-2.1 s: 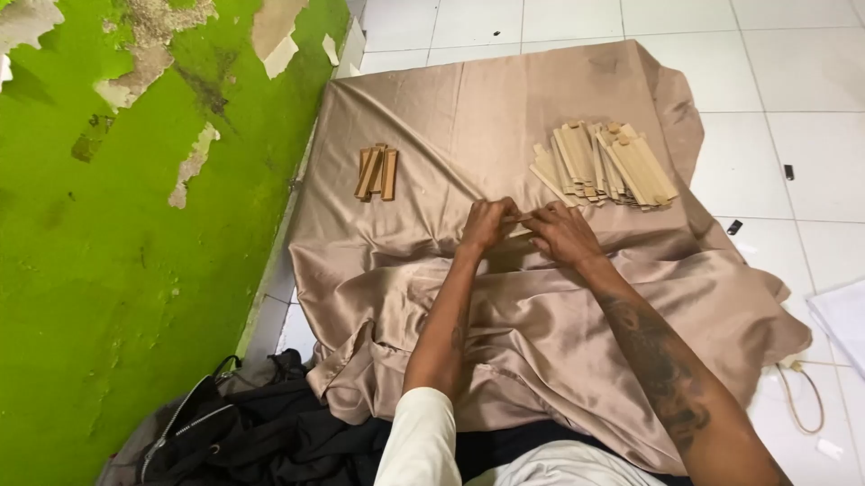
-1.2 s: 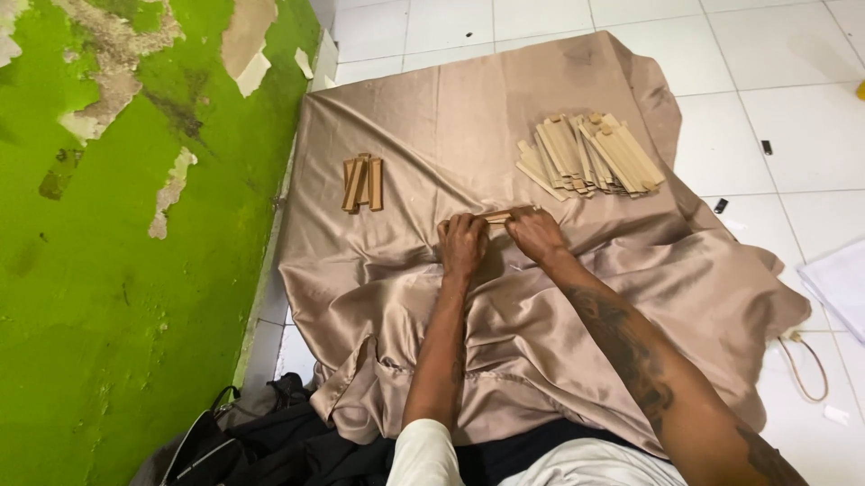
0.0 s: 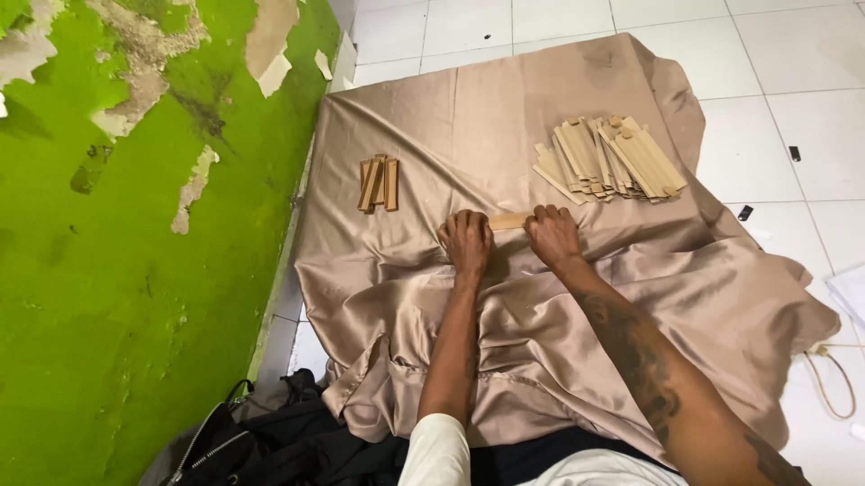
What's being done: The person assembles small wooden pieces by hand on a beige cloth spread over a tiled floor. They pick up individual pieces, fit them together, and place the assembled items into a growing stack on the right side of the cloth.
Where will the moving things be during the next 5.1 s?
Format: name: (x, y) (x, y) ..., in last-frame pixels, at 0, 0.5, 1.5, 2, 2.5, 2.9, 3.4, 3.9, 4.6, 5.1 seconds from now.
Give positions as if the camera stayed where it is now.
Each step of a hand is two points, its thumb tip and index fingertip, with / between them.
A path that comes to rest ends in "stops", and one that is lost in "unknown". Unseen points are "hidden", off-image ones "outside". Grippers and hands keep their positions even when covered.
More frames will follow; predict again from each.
brown cardboard box blank: (507, 221) (506, 222) (508, 226) (515, 225) (519, 241) (514, 224) (518, 213) (521, 212) (519, 206) (519, 204)
left hand: (486, 227)/(483, 220) (498, 232)/(490, 224) (498, 238)/(485, 232) (492, 232)/(482, 236) (509, 253)/(507, 238) (509, 237)/(508, 231) (523, 241)/(513, 219) (515, 238)/(506, 215) (518, 240)/(518, 209) (525, 228)/(523, 204)
right hand: (530, 230)/(535, 229) (524, 228)/(527, 223) (534, 228)/(539, 227) (535, 222)/(540, 220) (518, 230)/(513, 217) (522, 236)/(512, 229) (528, 225)/(522, 218) (542, 246)/(531, 220) (538, 234)/(527, 224) (534, 237)/(524, 223)

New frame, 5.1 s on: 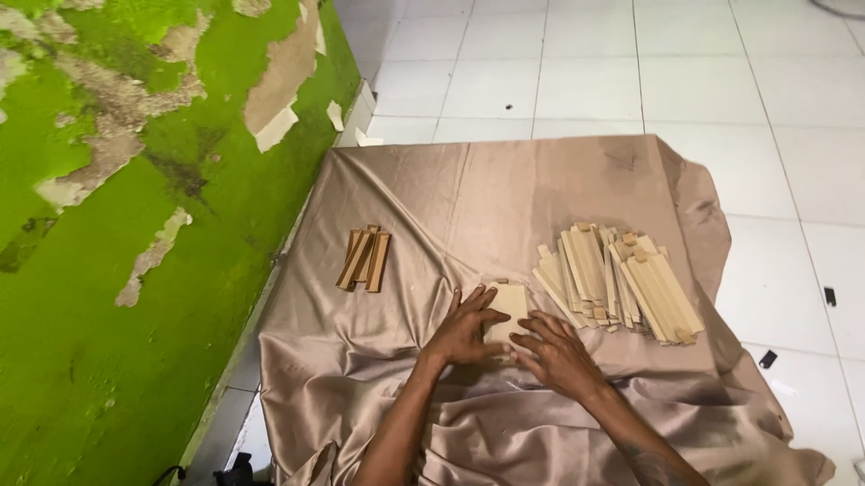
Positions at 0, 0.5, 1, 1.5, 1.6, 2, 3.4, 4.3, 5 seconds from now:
left hand: (508, 351)/(510, 318) (518, 379)/(511, 320) (471, 328)/(471, 321) (500, 353)/(502, 350) (502, 353)/(510, 349) (501, 351)/(502, 348) (501, 348)/(506, 319) (512, 338)/(499, 309) (511, 339)/(497, 308)
right hand: (518, 357)/(510, 337) (513, 381)/(499, 335) (526, 359)/(524, 350) (514, 362)/(511, 349) (517, 357)/(518, 347) (526, 357)/(525, 348) (505, 347)/(517, 343) (496, 298)/(496, 263) (506, 311)/(503, 310)

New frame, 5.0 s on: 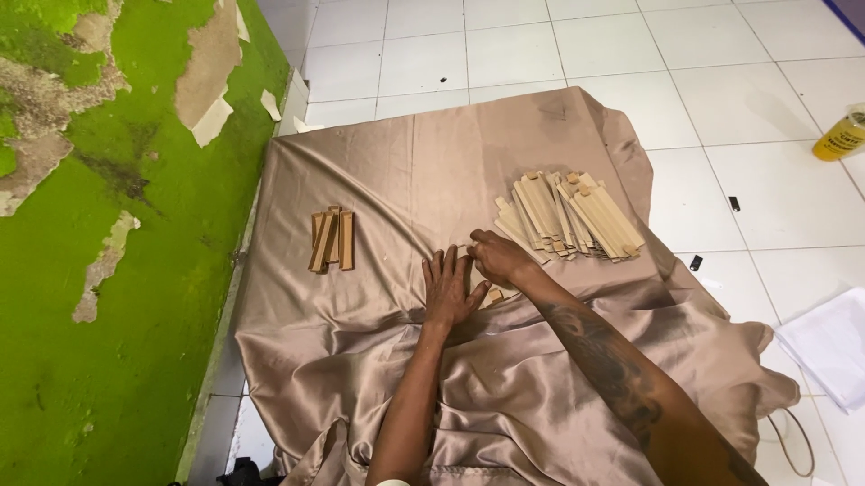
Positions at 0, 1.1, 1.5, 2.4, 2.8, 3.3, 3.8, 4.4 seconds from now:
brown cardboard box blank: (482, 275) (467, 274) (467, 269) (468, 266) (470, 267) (473, 265) (468, 266) (466, 267)
left hand: (489, 284)/(471, 260) (439, 293)/(437, 279) (440, 283)/(440, 281) (458, 288)/(457, 286) (456, 289)/(454, 284) (463, 288)/(458, 283) (445, 280)/(449, 278) (444, 279)/(445, 277)
right hand: (479, 262)/(476, 263) (511, 292)/(505, 276) (502, 274)/(502, 273) (495, 283)/(498, 287) (499, 282)/(491, 279) (497, 281)/(495, 277) (497, 273)/(498, 273) (498, 269)/(496, 268)

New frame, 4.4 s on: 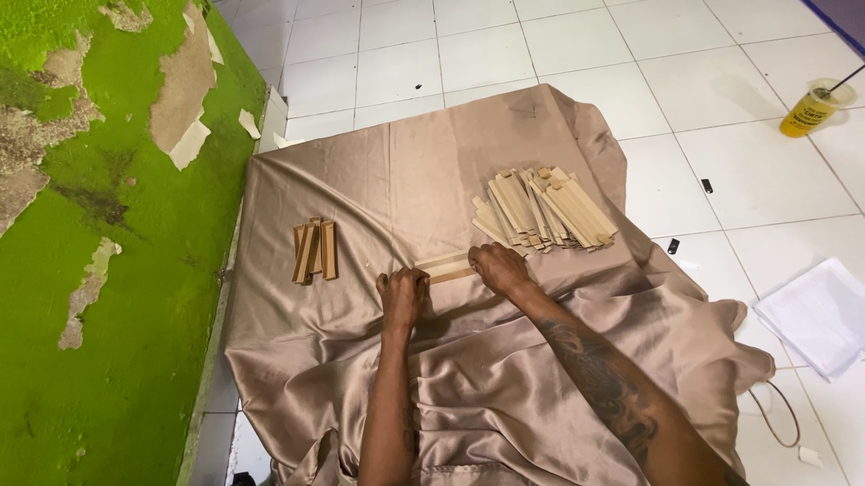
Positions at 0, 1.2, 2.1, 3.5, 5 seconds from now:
brown cardboard box blank: (446, 267) (462, 269) (460, 281) (464, 278) (469, 280)
left hand: (425, 280)/(427, 279) (454, 285)/(456, 282) (460, 298)/(453, 284) (457, 289)/(455, 278) (460, 290)/(457, 280)
right hand: (477, 267)/(475, 266) (484, 280)/(482, 266) (479, 276)/(478, 276) (476, 273)/(472, 262) (490, 278)/(481, 273)

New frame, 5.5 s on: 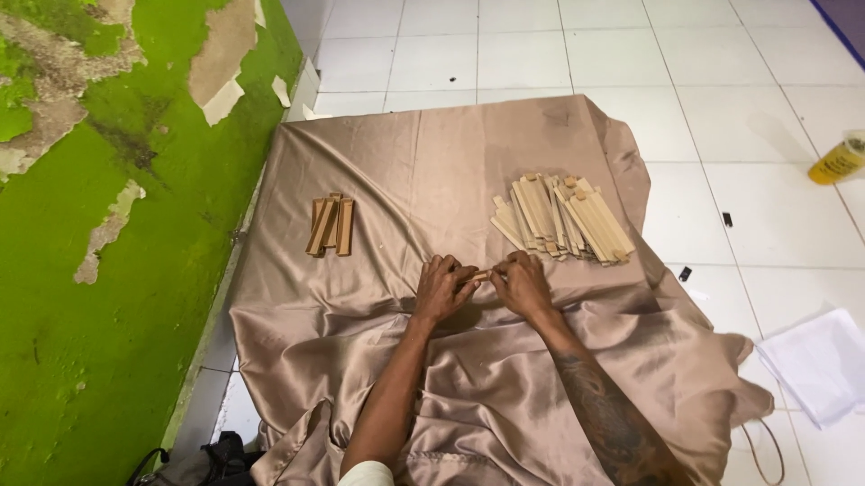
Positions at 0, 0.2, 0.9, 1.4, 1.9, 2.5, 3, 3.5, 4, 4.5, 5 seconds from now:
brown cardboard box blank: (481, 275) (481, 275) (479, 277) (476, 279) (477, 268) (395, 216) (359, 231) (348, 239) stops
brown cardboard box blank: hidden hidden hidden hidden hidden hidden (603, 224) (591, 222) (589, 220) (590, 208) (466, 264)
left hand: (475, 284)/(474, 272) (477, 284)/(475, 273) (474, 285)/(474, 274) (476, 288)/(474, 273) (469, 275)/(476, 268) (390, 246)/(384, 234) (367, 261)/(357, 256) (404, 260)/(382, 241) (414, 261)/(398, 243) (412, 256)/(373, 243) (460, 273)/(465, 268)
right hand: (493, 274)/(494, 272) (494, 275)/(495, 262) (486, 272)/(493, 275) (487, 275)/(489, 270) (482, 281)/(477, 261) (488, 279)/(488, 252) (527, 259)/(524, 249) (573, 247)/(578, 240) (577, 248)/(581, 248) (599, 227)/(599, 226) (474, 279)/(477, 268)

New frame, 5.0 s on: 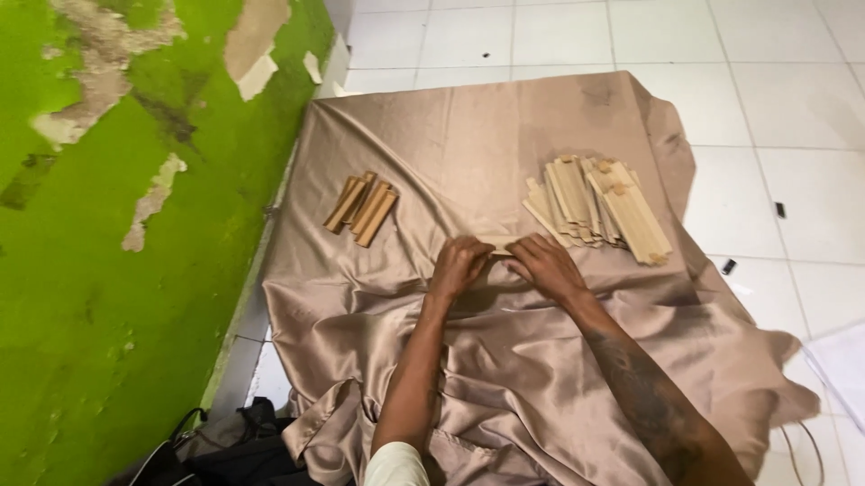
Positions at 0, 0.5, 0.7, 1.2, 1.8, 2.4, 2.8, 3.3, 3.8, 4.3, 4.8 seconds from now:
brown cardboard box blank: (497, 246) (500, 250) (503, 249) (503, 251) (503, 249) (505, 252) (506, 265) (501, 245) (510, 247) (501, 245) (498, 244)
left hand: (490, 255)/(495, 250) (485, 260)/(484, 255) (485, 262)/(483, 258) (472, 258)/(469, 255) (494, 265)/(489, 267) (509, 263)/(489, 249) (494, 277)/(507, 264) (490, 256)/(489, 254) (515, 278)/(501, 253) (484, 262)/(489, 249) (471, 263)/(482, 255)
right hand: (504, 262)/(508, 251) (520, 259)/(522, 255) (527, 262)/(525, 257) (535, 261)/(537, 257) (525, 273)/(516, 265) (514, 302)/(512, 276) (518, 277)/(519, 277) (522, 254)/(523, 258) (524, 286)/(519, 274) (521, 261)/(521, 252) (514, 257)/(514, 248)

